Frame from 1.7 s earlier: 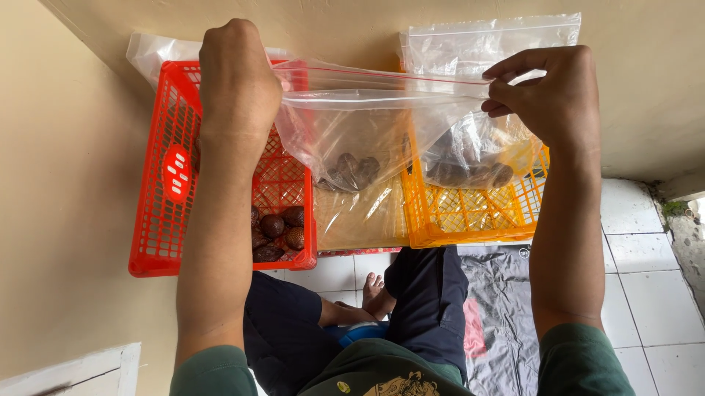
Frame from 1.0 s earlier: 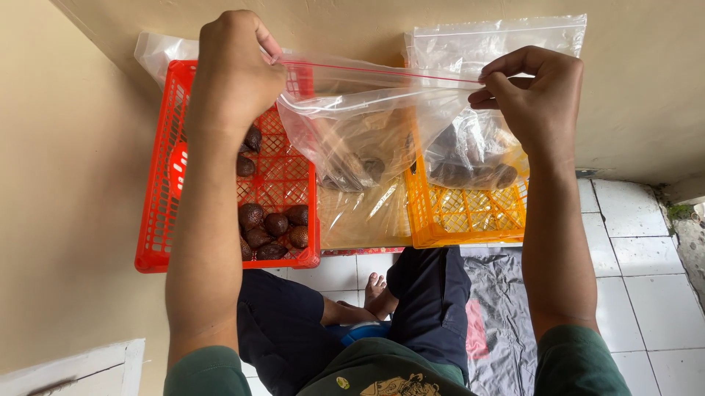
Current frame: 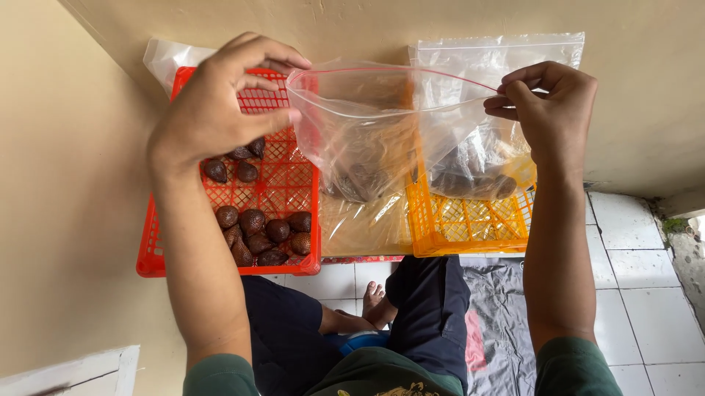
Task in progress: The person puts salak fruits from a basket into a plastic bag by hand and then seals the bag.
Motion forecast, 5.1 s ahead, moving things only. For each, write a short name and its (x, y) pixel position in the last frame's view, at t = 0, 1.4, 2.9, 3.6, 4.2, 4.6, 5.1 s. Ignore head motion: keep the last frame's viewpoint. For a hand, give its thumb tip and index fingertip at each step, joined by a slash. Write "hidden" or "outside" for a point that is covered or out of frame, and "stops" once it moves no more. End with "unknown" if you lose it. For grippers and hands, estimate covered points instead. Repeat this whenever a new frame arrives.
clear zip bag with salak fruits: (374, 132) (377, 140) (354, 143) (350, 146) (354, 145) stops
left hand: (298, 115)/(306, 69) (283, 104)/(296, 111) (321, 87)/(303, 79) (322, 89)/(307, 79) (321, 92)/(306, 88) (315, 92)/(302, 86) (322, 90)/(304, 80)
right hand: (511, 85)/(502, 85) (520, 97)/(508, 95) (327, 98)/(335, 75) (326, 96)/(335, 89) (340, 91)/(344, 94) (343, 94)/(346, 95) (348, 92)/(352, 97)

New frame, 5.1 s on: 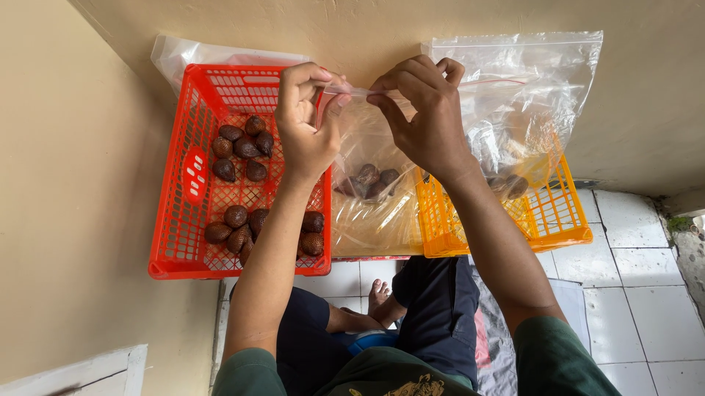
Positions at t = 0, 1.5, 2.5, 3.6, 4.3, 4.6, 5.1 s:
clear zip bag with salak fruits: (380, 148) (384, 149) (381, 147) (385, 142) (395, 138) (397, 137) (406, 135)
left hand: (346, 91)/(329, 80) (357, 91)/(328, 87) (355, 91)/(326, 86) (380, 97)/(363, 68) (399, 70)/(389, 83) (389, 68)/(390, 83) (399, 77)/(402, 80)
right hand: (370, 92)/(376, 97) (370, 106)/(382, 99) (372, 96)/(379, 98) (386, 87)/(392, 95) (403, 84)/(405, 90) (407, 83)/(417, 90) (418, 79)/(421, 86)

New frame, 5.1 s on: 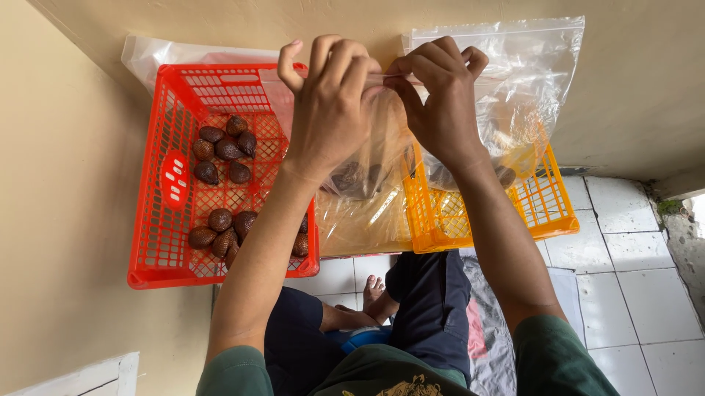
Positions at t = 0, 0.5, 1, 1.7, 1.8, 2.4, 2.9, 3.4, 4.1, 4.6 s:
clear zip bag with salak fruits: (380, 134) (383, 135) (378, 136) (367, 144) (363, 144) (367, 133) (356, 124) (354, 122) (371, 84) (547, 122)
left hand: (368, 74)/(372, 77) (370, 69)/(381, 83) (356, 75)/(382, 77) (378, 67)/(398, 79) (360, 71)/(384, 80) (393, 72)/(377, 62) (260, 90)/(252, 95) (241, 84)/(246, 104) (280, 68)/(272, 78) (506, 89)/(492, 95)
right hand: (390, 75)/(392, 83) (394, 76)/(398, 84) (407, 75)/(414, 80) (410, 76)/(418, 78) (426, 75)/(435, 78) (449, 70)/(456, 70) (437, 84)/(448, 48) (443, 80)/(448, 48) (493, 54)/(492, 60) outside

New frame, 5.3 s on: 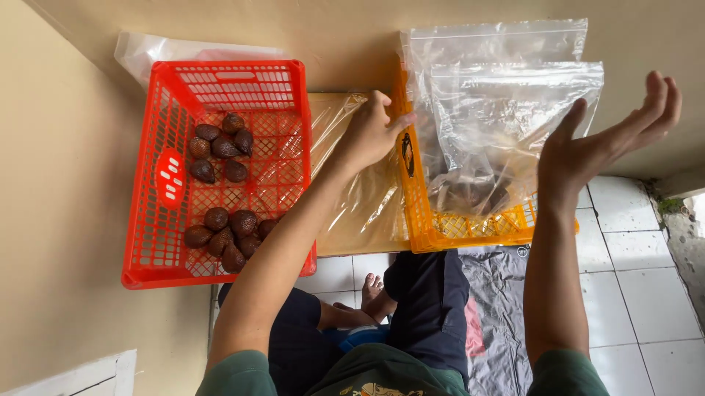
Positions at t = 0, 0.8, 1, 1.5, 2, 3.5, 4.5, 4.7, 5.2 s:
stack of empty clear zip bags: (198, 52) (183, 50) (180, 49) (200, 38) (236, 46) (338, 91) (349, 166) (349, 168) (359, 175)
left hand: (414, 116)/(388, 105) (337, 135)/(336, 139) (337, 136)/(334, 137) (345, 132)/(343, 131) (356, 123)/(351, 124) (339, 91)/(319, 67) (336, 168)/(319, 141) (337, 164)/(320, 138) (355, 114)/(335, 116)
right hand: (591, 89)/(650, 73) (272, 50)/(265, 61) (270, 51)/(257, 57) outside (279, 59)/(274, 30) (347, 170)/(382, 109) (365, 177)/(381, 138) (356, 188)/(376, 183) (364, 133)/(365, 131)

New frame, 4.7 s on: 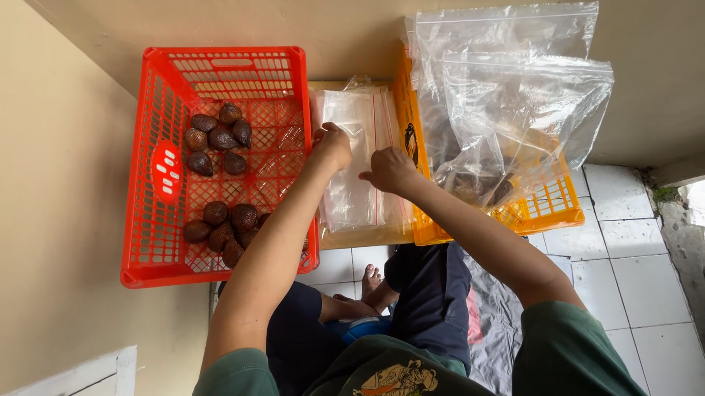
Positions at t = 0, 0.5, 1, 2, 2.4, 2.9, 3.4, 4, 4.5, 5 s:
stack of empty clear zip bags: (355, 160) (367, 167) (354, 145) (366, 148) (384, 149) (388, 156) (382, 165) (377, 152) (360, 170) (360, 170)
empty clear zip bag with red stripe: hidden (363, 116) (401, 75) (428, 80) (407, 92) (394, 88) (387, 87) (415, 78) (401, 84) (435, 74)
left hand: (340, 156)/(323, 129) (360, 104)/(338, 106) (332, 68)/(315, 106) (339, 100)/(328, 99) (276, 85)/(277, 91) (371, 113)/(359, 93) (388, 138)/(376, 137) (361, 148)/(358, 145) (371, 124)/(327, 96) (200, 43)/(209, 29)
right hand: (360, 181)/(381, 174) (371, 124)/(371, 122) (419, 24)/outside (475, 13)/(476, 24) (503, 45)/(490, 21) (483, 32)/(482, 11) (458, 18)/(463, 13) outside/(572, 11) outside/(507, 7) (574, 20)/(560, 2)

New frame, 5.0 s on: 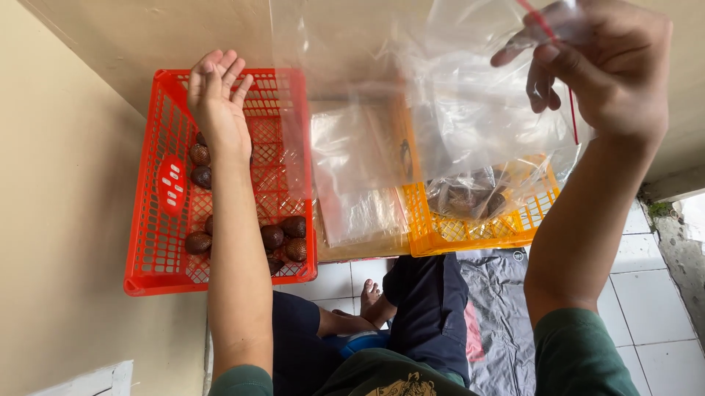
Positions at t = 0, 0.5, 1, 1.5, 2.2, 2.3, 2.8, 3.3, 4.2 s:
empty clear zip bag with red stripe: (424, 93) (410, 138) (418, 149) (408, 131) (405, 132) (395, 137) (388, 137) (392, 128) (391, 127)
left hand: (211, 67)/(220, 55) (401, 117)/(359, 62) (341, 127)/(354, 130) (284, 68)/(314, 68) (315, 67)/(320, 65) (312, 72)/(313, 70) (325, 101)/(313, 95) (313, 88)/(319, 92) (297, 93)/(307, 87)
right hand: (543, 47)/(530, 32) (449, 167)/(385, 186) (438, 175)/(396, 184) (502, 154)/(511, 143) (502, 142)/(495, 133) (481, 157)/(483, 141) (481, 151)/(472, 162) (487, 152)/(473, 148) (492, 143)/(485, 128)

